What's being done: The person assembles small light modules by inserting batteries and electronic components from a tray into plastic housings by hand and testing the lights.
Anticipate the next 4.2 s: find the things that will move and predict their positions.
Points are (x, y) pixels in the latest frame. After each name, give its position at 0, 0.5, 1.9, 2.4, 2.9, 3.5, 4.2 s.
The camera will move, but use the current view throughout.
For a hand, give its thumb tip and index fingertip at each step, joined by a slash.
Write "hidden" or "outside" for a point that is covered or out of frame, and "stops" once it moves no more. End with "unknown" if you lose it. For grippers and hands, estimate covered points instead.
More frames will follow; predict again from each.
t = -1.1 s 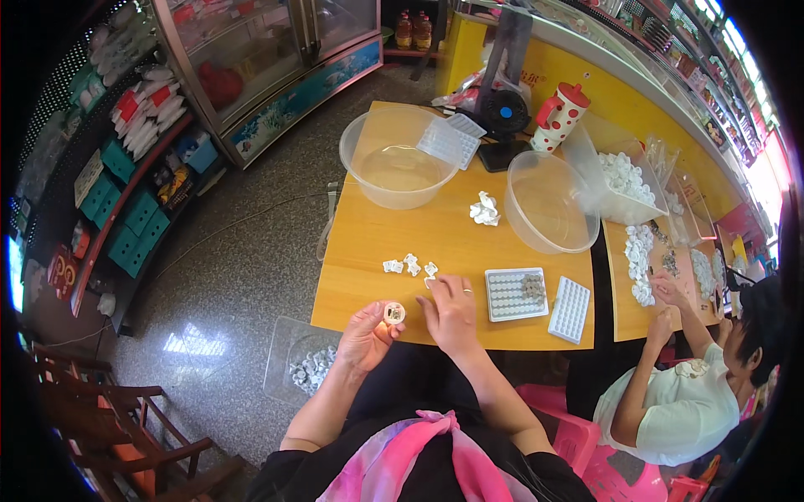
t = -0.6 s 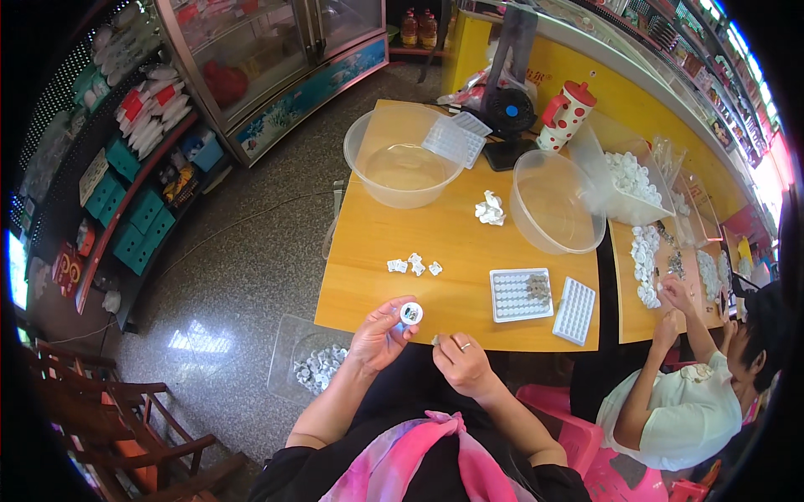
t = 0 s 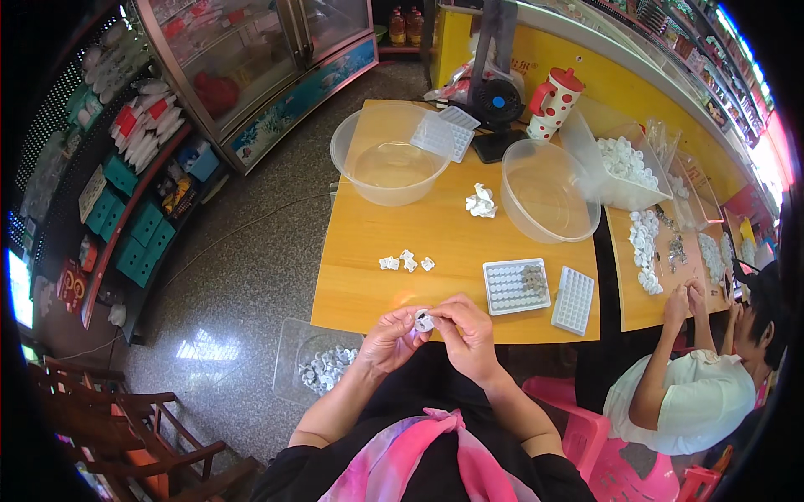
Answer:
left hand: (409, 316)/(428, 309) (412, 318)/(429, 309) (428, 325)/(434, 313) (435, 330)/(441, 319) (431, 327)/(440, 316) (312, 375)/(314, 367) (349, 338)/(354, 329)
right hand: (438, 319)/(434, 315) (436, 319)/(429, 316) (440, 324)/(439, 324) (442, 325)/(444, 321) (444, 327)/(443, 319) (425, 351)/(425, 348) (627, 385)/(658, 373)

